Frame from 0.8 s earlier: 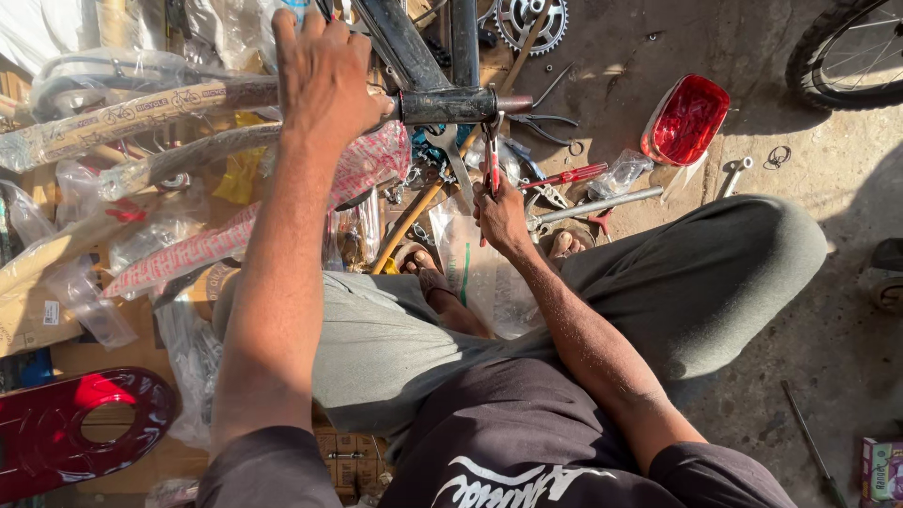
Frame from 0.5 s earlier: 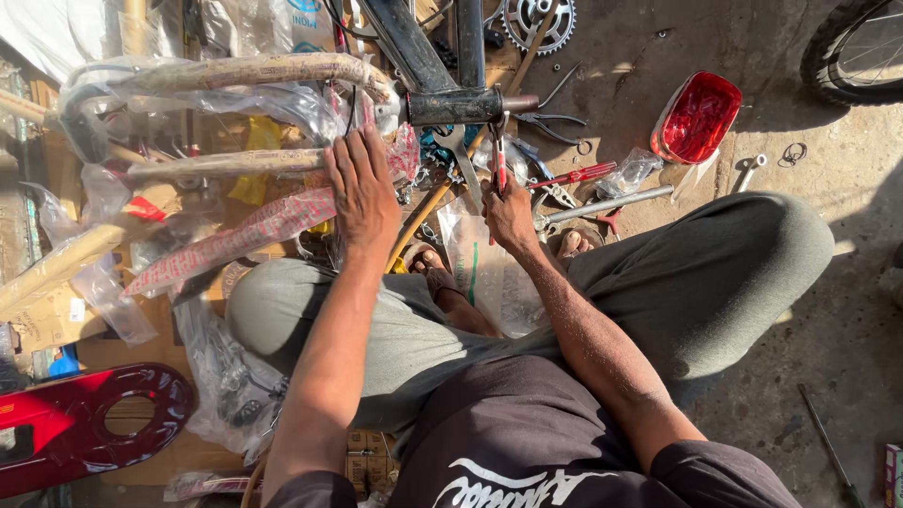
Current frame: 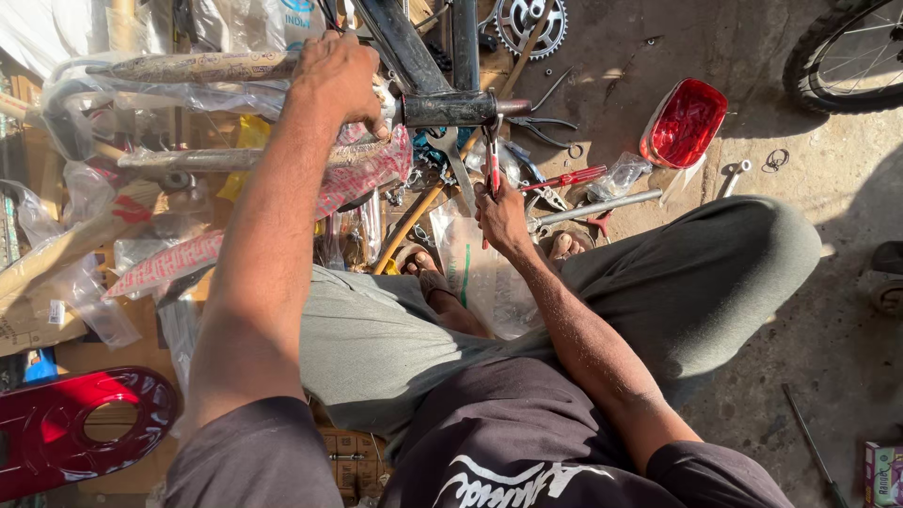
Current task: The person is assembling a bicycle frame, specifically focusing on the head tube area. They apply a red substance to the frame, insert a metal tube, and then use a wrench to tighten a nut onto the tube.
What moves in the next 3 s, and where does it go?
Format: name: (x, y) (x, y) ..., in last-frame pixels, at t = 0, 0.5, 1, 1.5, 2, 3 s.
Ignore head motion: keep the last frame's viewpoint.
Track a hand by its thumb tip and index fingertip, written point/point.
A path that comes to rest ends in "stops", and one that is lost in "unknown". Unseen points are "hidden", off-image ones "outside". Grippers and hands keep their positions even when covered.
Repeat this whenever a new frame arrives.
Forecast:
paper-wrapped bicycle fork: (261, 68) (249, 94) (263, 91) (280, 92) (251, 129) (267, 133)
left hand: (380, 135)/(364, 71) (396, 128)/(369, 94) (384, 107)/(376, 122) (396, 108)/(370, 136) (359, 126)/(354, 99) (391, 132)/(374, 122)
right hand: (478, 185)/(480, 182) (476, 190)/(482, 176) (473, 193)/(480, 192) (474, 195)/(480, 193) (472, 206)/(477, 202) (474, 198)/(477, 192)

